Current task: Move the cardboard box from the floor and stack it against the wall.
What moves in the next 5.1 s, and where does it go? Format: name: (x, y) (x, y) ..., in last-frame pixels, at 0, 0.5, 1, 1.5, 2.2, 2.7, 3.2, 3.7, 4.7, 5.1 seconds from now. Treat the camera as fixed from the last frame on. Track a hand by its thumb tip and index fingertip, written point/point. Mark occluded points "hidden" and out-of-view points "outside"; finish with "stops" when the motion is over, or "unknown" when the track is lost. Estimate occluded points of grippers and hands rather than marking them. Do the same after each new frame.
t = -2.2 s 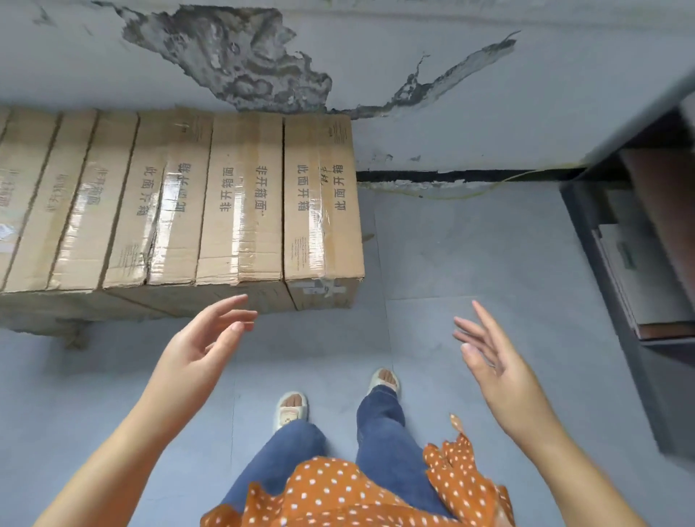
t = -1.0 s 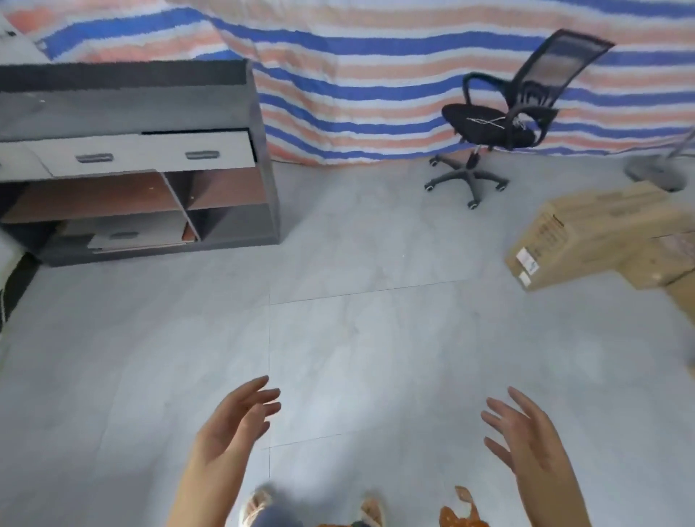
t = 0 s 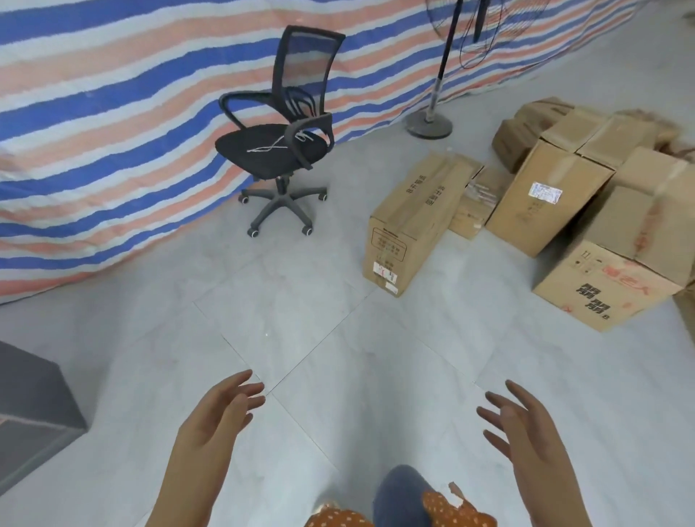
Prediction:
long narrow cardboard box with black characters: (418, 219) (418, 219) (418, 219) (418, 219) (415, 234) (424, 201) (416, 178) (417, 159) (331, 287) (255, 522)
left hand: (239, 400)/(256, 378) (328, 224)/(338, 211) (362, 161)/(370, 155) (374, 165)/(379, 165) (384, 208)/(383, 213) (400, 160)/(400, 164) (390, 124)/(389, 130) (407, 110)/(407, 116) (347, 283)/(349, 287) outside
right hand: (504, 406)/(500, 380) (511, 233)/(507, 220) (495, 190)/(494, 181) (446, 196)/(448, 193) (419, 223)/(422, 232) (447, 175)/(447, 175) (446, 137)/(442, 129) (472, 117)/(466, 115) (390, 213)/(376, 210) (298, 427)/(269, 448)

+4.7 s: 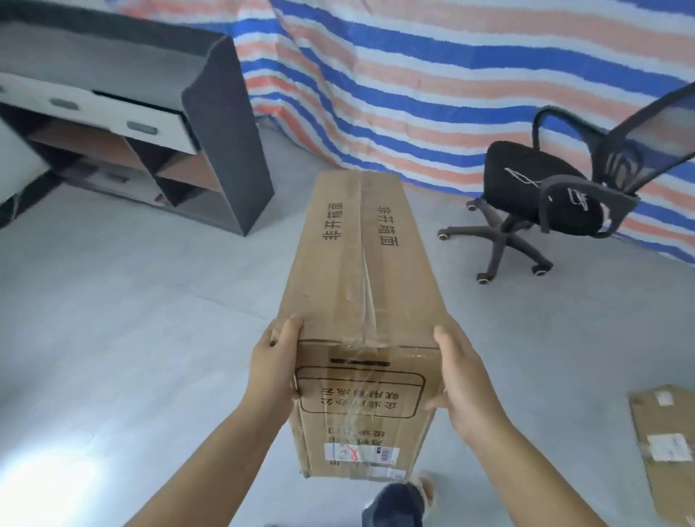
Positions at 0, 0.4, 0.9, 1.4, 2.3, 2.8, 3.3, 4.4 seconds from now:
long narrow cardboard box with black characters: (364, 321) (41, 374) outside outside outside outside outside outside
left hand: (299, 316)/(307, 323) outside outside outside outside outside outside outside
right hand: (440, 325)/(435, 307) (120, 335)/(95, 318) outside outside outside outside outside outside

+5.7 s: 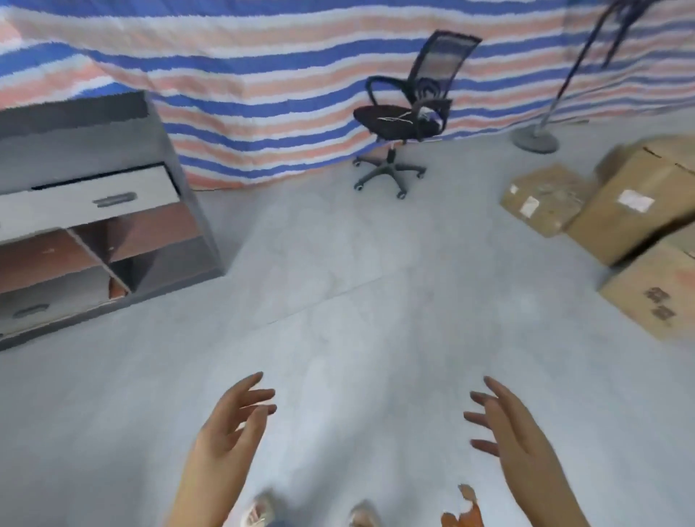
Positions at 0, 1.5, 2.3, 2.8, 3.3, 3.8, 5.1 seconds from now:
cardboard box with red-printed tape: (657, 288) (657, 288) (657, 288) (657, 288) (657, 288) (673, 300) outside
left hand: (258, 411)/(268, 381) outside outside outside outside/(684, 225) (691, 237)/(681, 243) outside
right hand: (489, 403)/(481, 377) outside outside outside outside outside outside

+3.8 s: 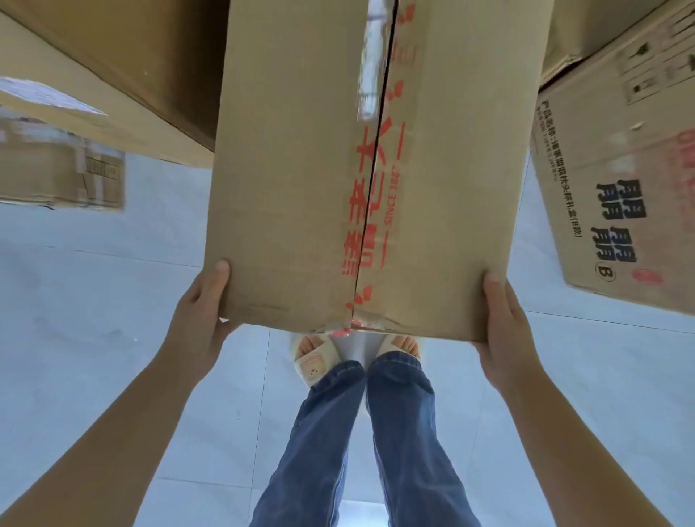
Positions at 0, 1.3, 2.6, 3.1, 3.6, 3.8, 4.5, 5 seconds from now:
cardboard box with red-printed tape: (371, 168) (543, 439) outside outside outside outside outside outside

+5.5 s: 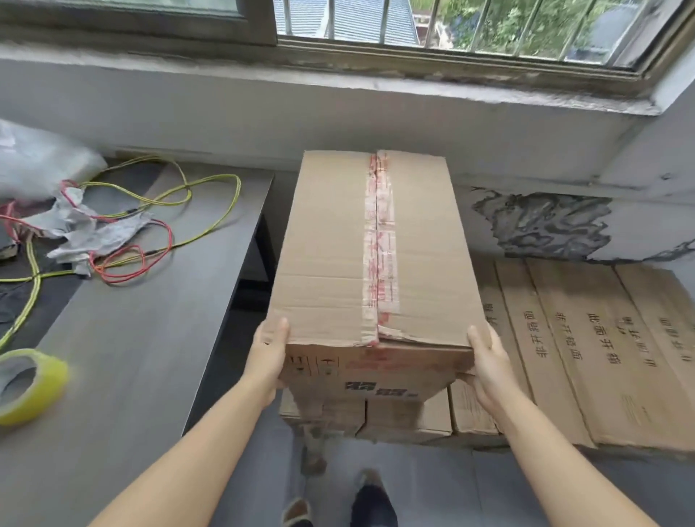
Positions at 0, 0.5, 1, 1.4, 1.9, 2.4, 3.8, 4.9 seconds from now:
cardboard box with red-printed tape: (376, 272) (356, 264) (365, 260) (374, 256) stops
left hand: (283, 316)/(276, 317) (274, 287)/(278, 303) (276, 291)/(270, 290) (246, 347)/(259, 322) outside unknown
right hand: (469, 328)/(478, 320) (450, 300)/(455, 289) (462, 303)/(472, 298) (536, 509)/(526, 474) outside unknown

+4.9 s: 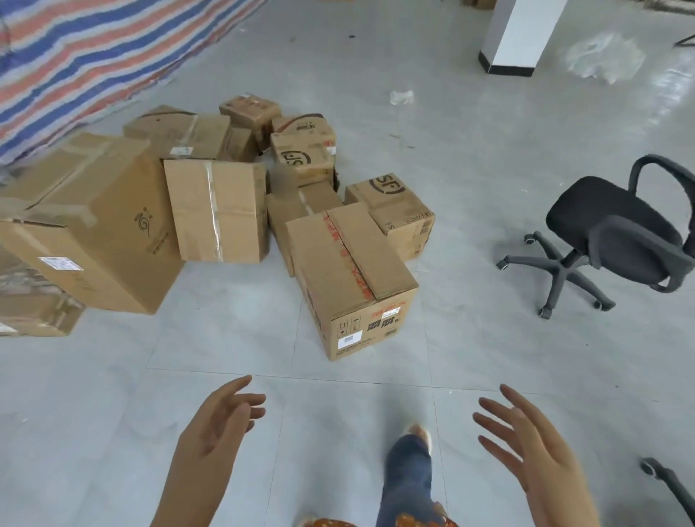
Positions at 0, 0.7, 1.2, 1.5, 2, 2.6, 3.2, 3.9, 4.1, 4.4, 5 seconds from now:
red-taped cardboard box with white QR label: (351, 278) (351, 278) (350, 290) (355, 293) (351, 315) (356, 342) (308, 346) outside outside outside hidden
left hand: (240, 410)/(255, 384) (332, 270)/(334, 258) (330, 304)/(330, 307) (330, 305)/(325, 311) (313, 291)/(312, 292) (303, 294)/(299, 307) (289, 338)/(294, 347) outside unknown
right hand: (510, 408)/(496, 388) (443, 226)/(435, 221) (403, 275)/(405, 276) (403, 275)/(402, 279) (397, 242)/(392, 246) (371, 243)/(375, 252) (337, 233)/(339, 241) outside outside unknown

